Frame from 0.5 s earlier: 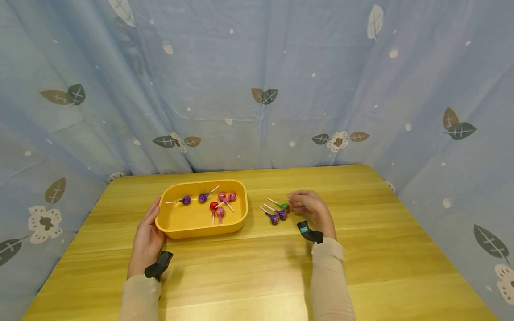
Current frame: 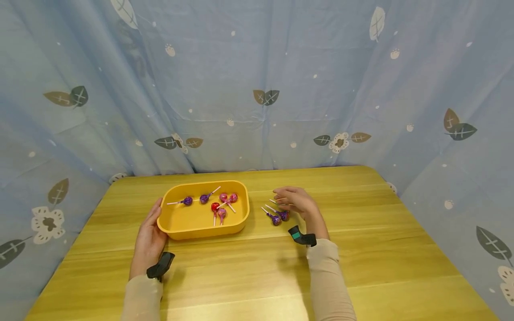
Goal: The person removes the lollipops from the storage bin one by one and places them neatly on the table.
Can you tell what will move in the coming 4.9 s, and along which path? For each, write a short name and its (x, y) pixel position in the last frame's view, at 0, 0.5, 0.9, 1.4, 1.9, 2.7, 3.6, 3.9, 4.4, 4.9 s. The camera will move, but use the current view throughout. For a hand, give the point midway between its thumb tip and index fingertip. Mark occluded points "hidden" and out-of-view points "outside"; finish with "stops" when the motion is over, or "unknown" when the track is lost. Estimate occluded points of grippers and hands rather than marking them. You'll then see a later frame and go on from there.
red lollipop: (215, 210) (215, 210) (215, 210) (215, 210) (215, 210) (215, 210) (206, 211) (205, 211) (204, 211) (206, 208)
right hand: (273, 191) (255, 188) (239, 188) (219, 191) (213, 195) (212, 197) (204, 204) stops

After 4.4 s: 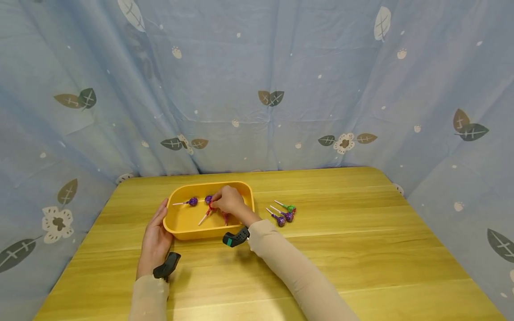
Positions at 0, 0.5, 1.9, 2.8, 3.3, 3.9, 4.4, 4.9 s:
red lollipop: (210, 211) (212, 208) (243, 202) (268, 189) (277, 186) (287, 185) (295, 192) (297, 200)
right hand: (208, 204) (211, 203) (240, 198) (267, 188) (278, 186) (288, 184) (297, 192) (298, 198)

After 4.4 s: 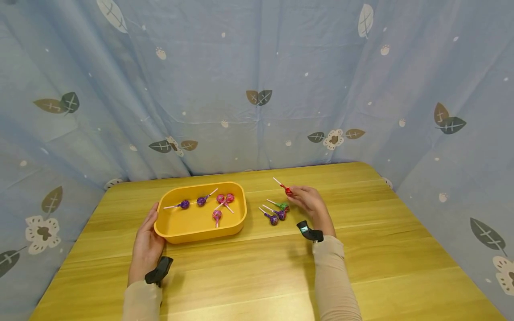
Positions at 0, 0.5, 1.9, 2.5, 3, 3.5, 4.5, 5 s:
red lollipop: (286, 190) (288, 197) (286, 201) stops
right hand: (289, 189) (289, 196) (288, 197) (288, 190) (276, 188) (256, 191) (219, 193) (209, 206)

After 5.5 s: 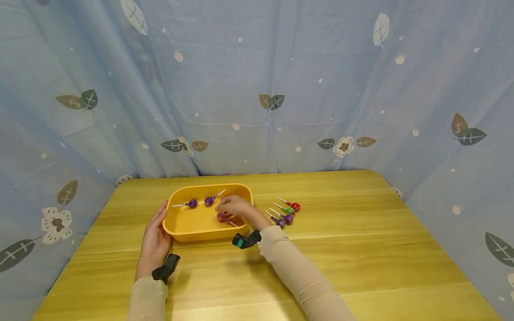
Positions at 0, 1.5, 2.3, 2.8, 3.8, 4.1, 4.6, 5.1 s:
pink lollipop: (224, 218) (230, 209) (252, 204) (265, 196) (292, 193) (298, 193) (298, 196) (298, 198)
right hand: (213, 212) (225, 201) (250, 195) (265, 189) (295, 188) (300, 189) (302, 194) (300, 196)

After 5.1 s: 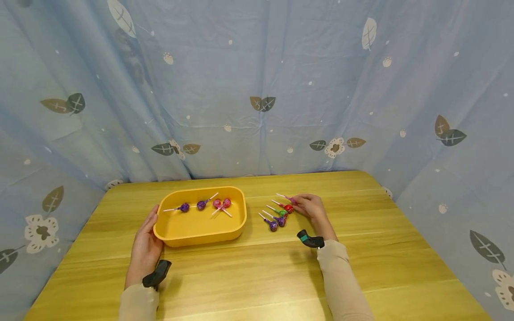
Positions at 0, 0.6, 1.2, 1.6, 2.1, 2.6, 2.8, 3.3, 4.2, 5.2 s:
right hand: (293, 198) (291, 199) (292, 202) (296, 200) (299, 198) (281, 198) (270, 196) (241, 191) (204, 197) (183, 201)

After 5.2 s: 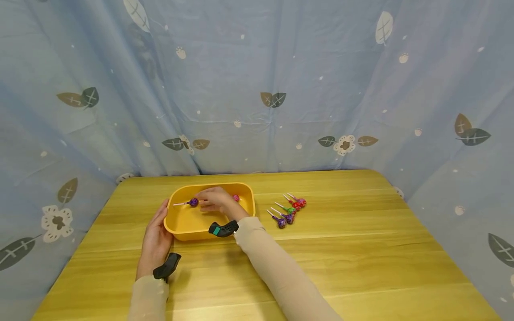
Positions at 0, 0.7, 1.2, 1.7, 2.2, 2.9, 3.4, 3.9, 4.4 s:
purple lollipop: (191, 202) (186, 216) (184, 215) (187, 216) (201, 211) (223, 209) (238, 203) (260, 197) (277, 194)
right hand: (193, 196) (184, 206) (178, 215) (183, 215) (196, 210) (216, 208) (232, 200) (253, 194) (272, 188)

